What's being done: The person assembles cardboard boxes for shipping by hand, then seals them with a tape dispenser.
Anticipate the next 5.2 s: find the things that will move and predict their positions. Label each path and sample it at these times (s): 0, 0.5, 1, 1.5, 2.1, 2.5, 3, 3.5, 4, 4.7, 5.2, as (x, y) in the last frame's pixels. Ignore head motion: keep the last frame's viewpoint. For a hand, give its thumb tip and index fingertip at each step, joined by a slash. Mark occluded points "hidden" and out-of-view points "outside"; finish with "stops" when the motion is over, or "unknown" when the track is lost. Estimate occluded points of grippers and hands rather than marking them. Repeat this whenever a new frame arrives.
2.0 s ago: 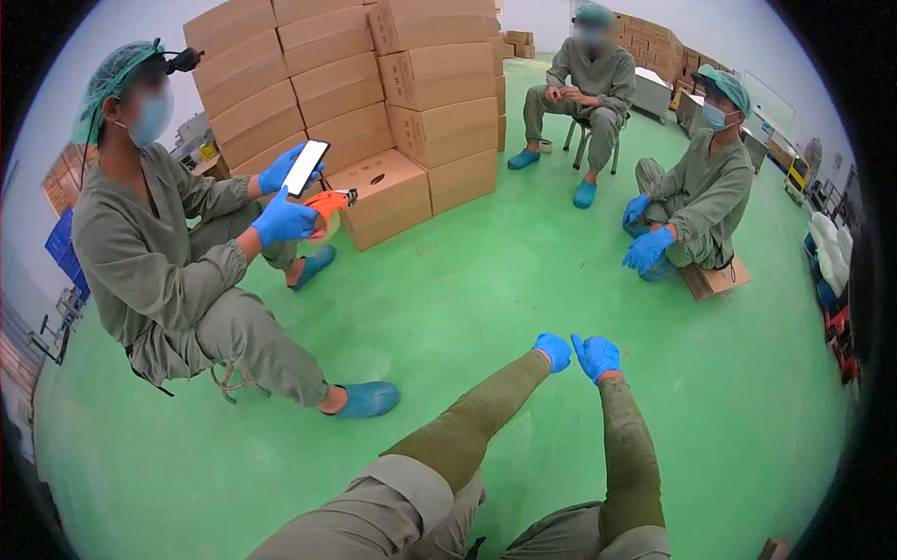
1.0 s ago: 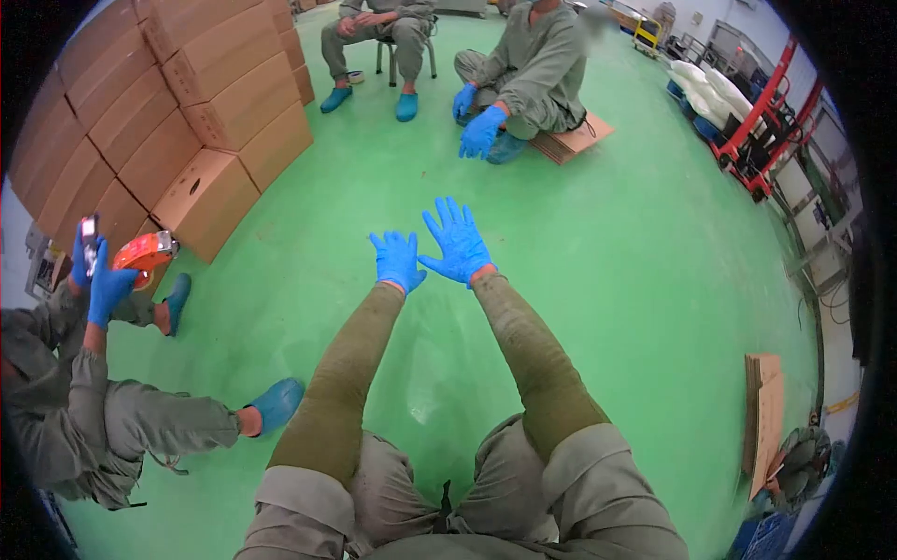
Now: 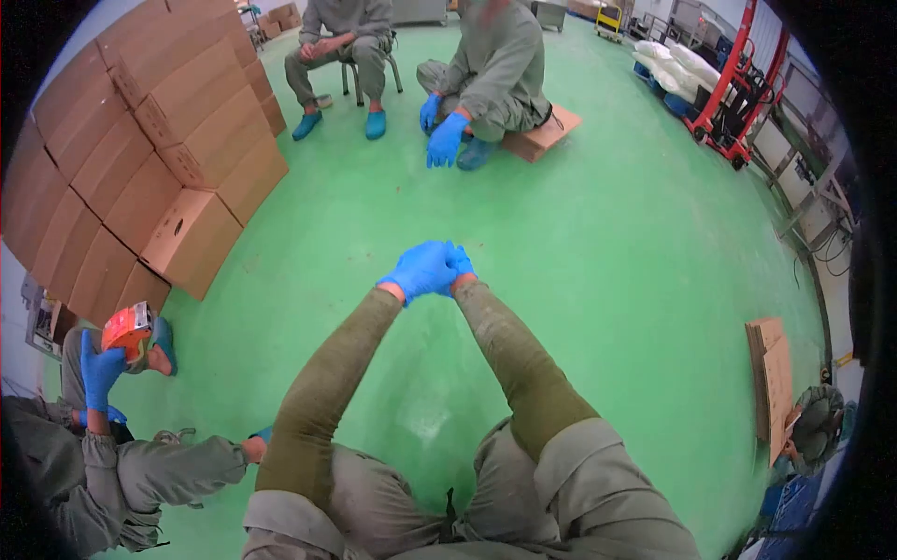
left hand: (467, 274)/(456, 274) (480, 278)/(472, 268) (471, 266)/(464, 263) (466, 257)/(459, 257) (455, 252)/(442, 244) (396, 278)/(383, 266) (380, 265)/(361, 255) (362, 233)/(340, 237) (354, 221)/(333, 219) (373, 308)/(358, 302) (377, 303)/(364, 295)
right hand: (421, 273)/(428, 253) (424, 266)/(436, 256) (444, 227)/(461, 235) (417, 258)/(436, 255) (439, 239)/(449, 240) (353, 287)/(358, 280) (331, 299)/(329, 287) (352, 268)/(352, 258) (342, 279)/(338, 277) (422, 298)/(426, 294) (506, 271)/(513, 275)

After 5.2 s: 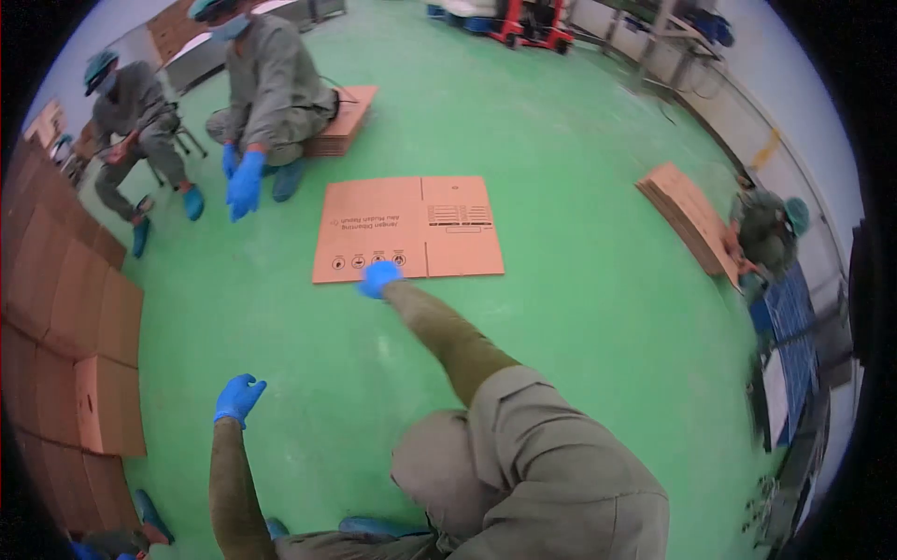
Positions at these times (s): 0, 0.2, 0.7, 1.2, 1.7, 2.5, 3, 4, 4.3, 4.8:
brown cardboard box: hidden hidden hidden (515, 249) (520, 254) (498, 261) (473, 272) (428, 332) (432, 354) (420, 350)
left hand: (264, 386)/(252, 383) (260, 402)/(248, 399) (278, 398)/(266, 397) (358, 341)/(356, 341) (351, 378)/(347, 378) (460, 313)/(447, 299) (450, 347)/(431, 328) (427, 367)/(408, 356) (436, 384)/(413, 378) (328, 368)/(331, 382)
right hand: (360, 285)/(370, 282) (405, 262)/(424, 250) (374, 330)/(375, 310) (472, 356)/(486, 344) (580, 300)/(602, 303) (558, 309)/(569, 310) (530, 334)/(550, 327) (445, 337)/(458, 321) (439, 251)/(453, 229) (528, 271)/(535, 266)

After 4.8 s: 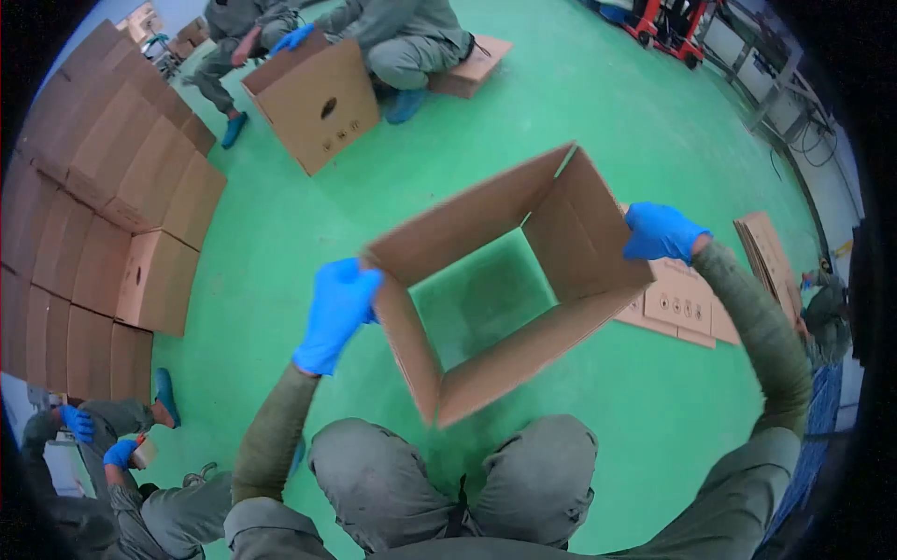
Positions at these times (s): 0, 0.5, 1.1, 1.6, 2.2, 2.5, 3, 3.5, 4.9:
brown cardboard box: (498, 283) (484, 317) (500, 330) (492, 317) (486, 306) (462, 300) (235, 179) stops
brown cardboard box: hidden hidden hidden (685, 280) (685, 280) (685, 280) (685, 280) (702, 279) (516, 285)
left hand: (385, 277)/(383, 294) (448, 385)/(430, 362) (510, 287)/(496, 243) (480, 335)/(485, 294) (490, 370)/(492, 288) (487, 398)/(515, 321) (295, 327)/(283, 288) (328, 390)/(312, 361) (497, 315)/(473, 306)
right hand: (624, 249)/(631, 247) (541, 328)/(542, 327) (525, 350)/(548, 342) (541, 285)/(549, 237) (572, 266)/(593, 242) (542, 270)/(550, 250) (611, 308)/(621, 309) (674, 314)/(664, 315) (607, 193)/(613, 189)

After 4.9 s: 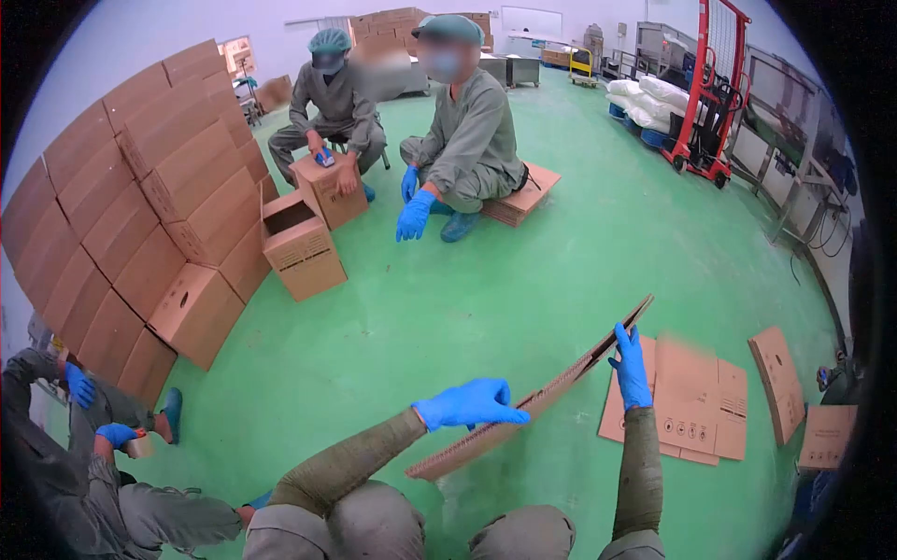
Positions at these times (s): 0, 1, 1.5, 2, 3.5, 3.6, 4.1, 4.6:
brown cardboard box: (540, 399) (466, 419) (479, 411) (469, 382) (331, 382) stops
brown cardboard box: (828, 437) (828, 437) (828, 437) (828, 437) (666, 365) (662, 364) (622, 365) (474, 380)
left hand: (522, 418)/(503, 412) (402, 419)/(382, 413) (498, 434)/(485, 420) (473, 428)/(483, 396) (320, 447)/(326, 447) (320, 450)/(328, 452) (354, 444)/(361, 446) (393, 312)/(426, 335)
right hand: (620, 330)/(629, 325) (535, 414)/(537, 413) (531, 441)/(542, 425) (537, 419)/(553, 377) (617, 389)/(609, 391) (627, 386)/(617, 387) (600, 390)/(596, 385) (538, 480)/(528, 469)

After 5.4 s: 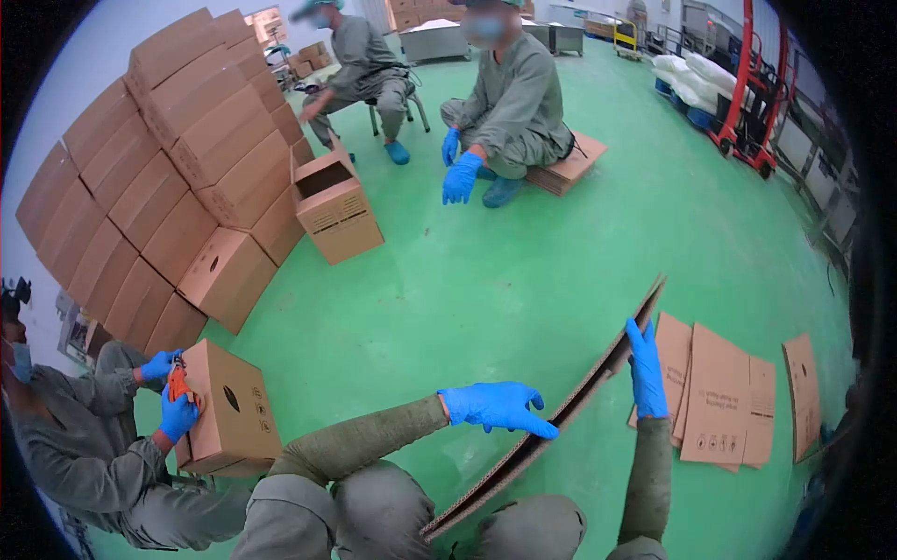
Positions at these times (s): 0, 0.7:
brown cardboard box: (563, 413) (505, 382)
left hand: (554, 430)/(532, 413) (400, 336)/(398, 351)
right hand: (632, 325)/(642, 312) (612, 390)/(617, 389)

